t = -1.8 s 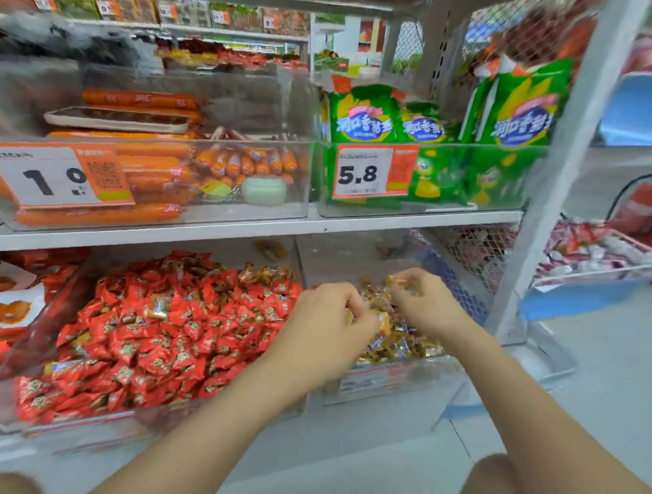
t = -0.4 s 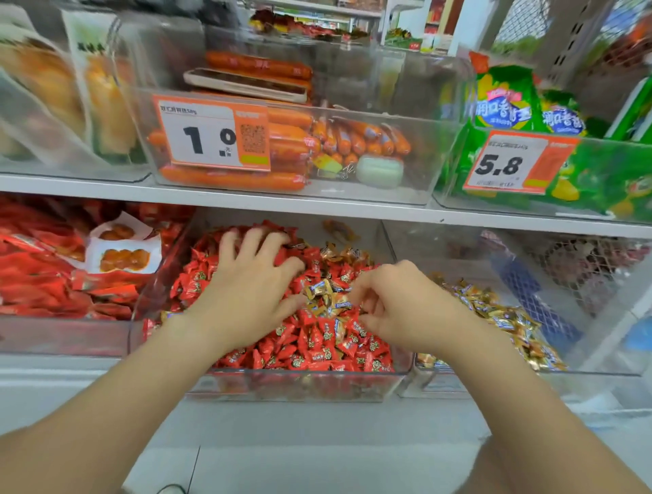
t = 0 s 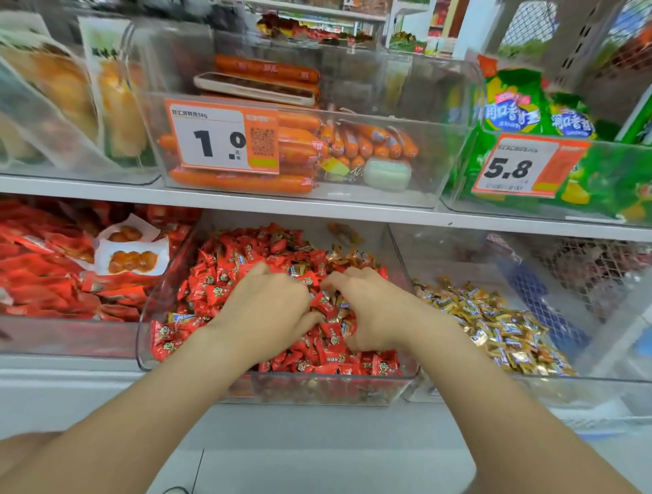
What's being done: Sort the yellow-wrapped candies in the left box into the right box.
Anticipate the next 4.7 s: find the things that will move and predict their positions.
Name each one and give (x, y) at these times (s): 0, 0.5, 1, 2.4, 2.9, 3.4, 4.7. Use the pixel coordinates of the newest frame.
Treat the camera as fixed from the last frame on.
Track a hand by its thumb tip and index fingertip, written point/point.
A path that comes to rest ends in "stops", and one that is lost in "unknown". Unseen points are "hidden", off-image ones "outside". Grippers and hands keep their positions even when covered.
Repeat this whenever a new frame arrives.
handful of gold-wrapped candies: (341, 297) (340, 290) (351, 286) (363, 347) (369, 279) hidden (357, 328)
handful of gold-wrapped candies: hidden hidden hidden (304, 294) (304, 275) hidden hidden
left hand: (327, 311)/(292, 317) (320, 308)/(311, 296) (352, 331)/(318, 317) (327, 320)/(309, 308) (294, 256)/(306, 259) (310, 273)/(309, 269) (309, 254)/(297, 254)
right hand: (351, 343)/(325, 288) (327, 303)/(331, 277) (345, 299)/(337, 253) (357, 365)/(368, 336) (360, 281)/(360, 288) (348, 294)/(338, 303) (348, 324)/(364, 318)

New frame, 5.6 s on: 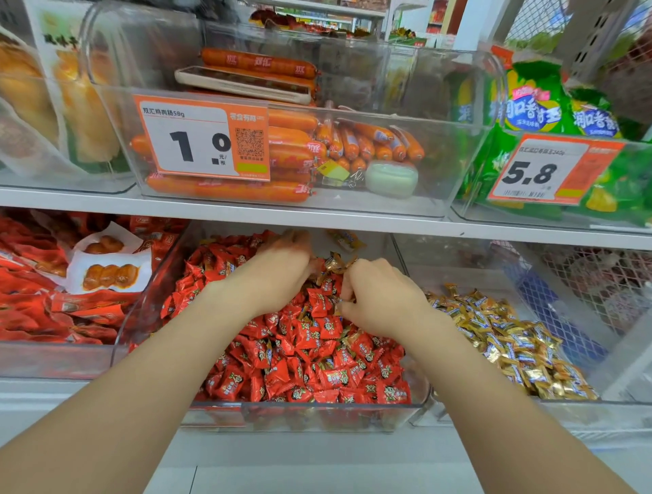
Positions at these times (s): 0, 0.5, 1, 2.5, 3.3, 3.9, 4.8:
handful of gold-wrapped candies: hidden hidden (340, 301) (353, 297) (464, 302) (543, 325) hidden
handful of gold-wrapped candies: hidden hidden hidden hidden (345, 321) (516, 338) hidden
left hand: (314, 264)/(306, 261) (315, 281)/(319, 269) (320, 262)/(311, 269) (275, 352)/(282, 342) (355, 304)/(362, 309) (528, 344)/(508, 340) (331, 338)/(319, 328)
right hand: (340, 302)/(350, 297) (342, 274)/(366, 297) (319, 308)/(319, 307) (329, 293)/(347, 313) (461, 281)/(450, 290) (547, 315)/(528, 305) (377, 326)/(353, 320)

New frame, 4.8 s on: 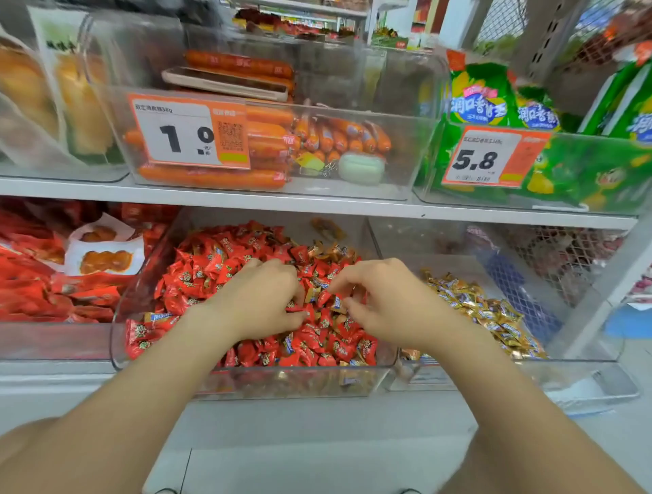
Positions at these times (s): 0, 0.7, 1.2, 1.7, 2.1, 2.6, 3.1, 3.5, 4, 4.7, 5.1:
heap of red-wrapped candies: (306, 341) (250, 334) (276, 307) (229, 330) (244, 331) (249, 327) (254, 270) (229, 266) stops
handful of gold-wrapped candies: hidden hidden hidden hidden hidden hidden hidden hidden hidden (326, 288) (332, 313)
handful of gold-wrapped candies: hidden hidden hidden hidden hidden hidden hidden hidden hidden (249, 290) (245, 317)
left hand: (311, 314)/(301, 307) (271, 344)/(232, 292) (276, 349)/(290, 287) (249, 355)/(201, 335) (261, 365)/(225, 344) (268, 367)/(236, 317) (277, 312)/(249, 246) (249, 351)/(243, 288) (283, 325)/(269, 269) (255, 297)/(261, 289) (252, 330)/(257, 310)
right hand: (351, 299)/(329, 295) (264, 362)/(245, 302) (344, 311)/(315, 303) (270, 333)/(258, 313) (318, 324)/(293, 328) (284, 366)/(274, 296) (294, 299)/(295, 235) (301, 314)/(300, 282) (314, 298)/(307, 286) (322, 294)/(320, 287) (340, 287)/(311, 297)

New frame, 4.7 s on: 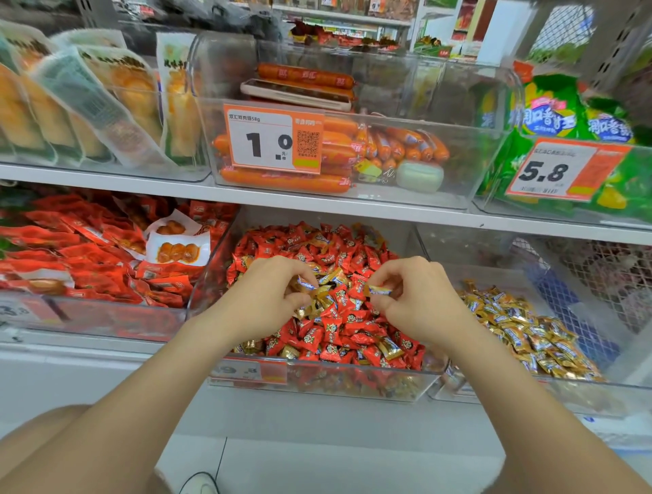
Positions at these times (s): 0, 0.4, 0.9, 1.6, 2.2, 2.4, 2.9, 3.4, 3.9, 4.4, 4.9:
handful of gold-wrapped candies: (378, 291) (383, 316) (389, 348) hidden hidden hidden (359, 297) (358, 291) (347, 267) hidden hidden
handful of gold-wrapped candies: (304, 287) (300, 313) (310, 305) (321, 295) (331, 281) (332, 282) (336, 285) hidden hidden hidden (277, 290)
left hand: (309, 295)/(315, 288) (306, 326)/(312, 308) (290, 285)/(303, 289) (325, 306)/(335, 288) (335, 278)/(314, 279) (335, 279)/(339, 266) (339, 283)/(324, 279) (287, 276)/(287, 293) (289, 283)/(292, 295) (305, 323)/(292, 302) (285, 291)/(279, 295)
right hand: (373, 296)/(372, 290) (394, 290)/(365, 298) (386, 353)/(374, 330) (369, 275)/(350, 271) (356, 286)/(370, 279) (351, 311)/(364, 277) (355, 308)/(370, 295) (354, 280)/(348, 287) (330, 260)/(335, 265) (334, 269)/(331, 284) (311, 331)/(307, 291)

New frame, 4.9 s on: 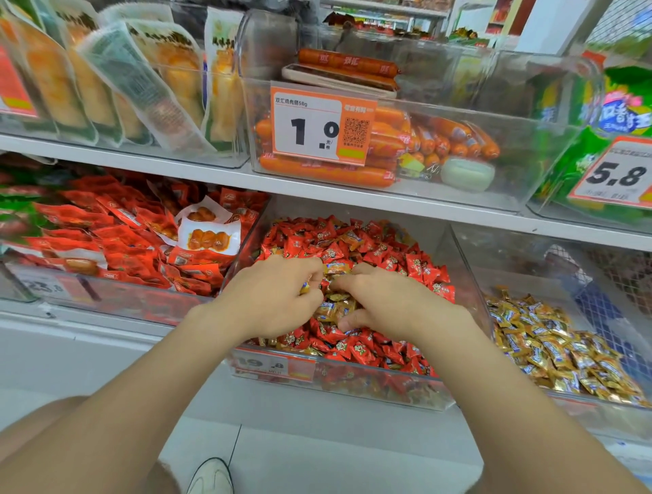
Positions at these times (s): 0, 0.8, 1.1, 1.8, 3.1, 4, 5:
handful of gold-wrapped candies: hidden (373, 273) (396, 278) (588, 335) hidden hidden hidden
handful of gold-wrapped candies: (309, 285) (324, 298) (324, 281) (581, 308) hidden hidden hidden
handful of gold-wrapped candies: hidden hidden hidden hidden hidden (371, 294) (369, 322)
left hand: (317, 286)/(311, 291) (338, 293)/(330, 300) (349, 275)/(345, 292) (611, 311)/(609, 323) (322, 323)/(338, 312) (333, 327)/(354, 290) (329, 297)/(320, 306)
right hand: (339, 329)/(335, 287) (360, 282)/(365, 272) (383, 269)/(385, 264) (592, 331)/(563, 312) (390, 314)/(372, 304) (382, 291)/(366, 288) (359, 326)/(362, 327)

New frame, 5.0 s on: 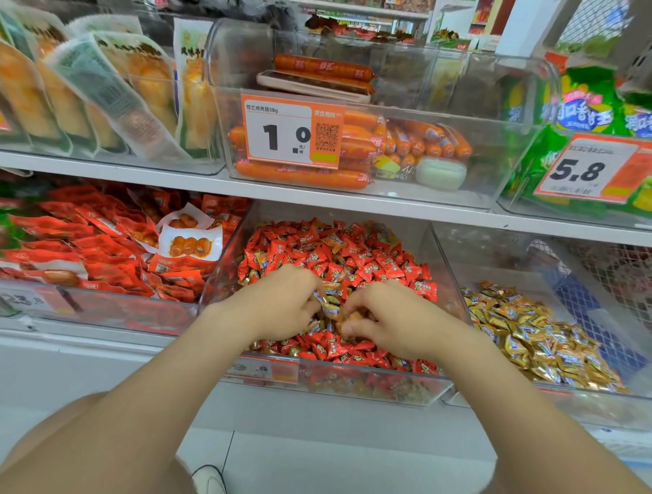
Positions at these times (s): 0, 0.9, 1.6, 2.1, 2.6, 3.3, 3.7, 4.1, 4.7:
handful of gold-wrapped candies: (351, 322) (331, 292) (332, 320) (326, 307) (322, 296) (326, 285) (338, 269) (448, 269) (570, 320)
handful of gold-wrapped candies: (320, 296) (298, 300) hidden hidden hidden hidden (288, 272) (367, 280) (542, 318)
left hand: (312, 299)/(303, 308) (311, 306)/(312, 305) (300, 279)/(302, 281) unknown
right hand: (341, 326)/(345, 327) (337, 290)/(336, 310) (326, 330)/(326, 327) (347, 264)/(330, 269) (317, 300)/(327, 282) (316, 288)/(330, 286) (337, 267)/(343, 275) (449, 263)/(446, 269) (580, 330)/(558, 311)

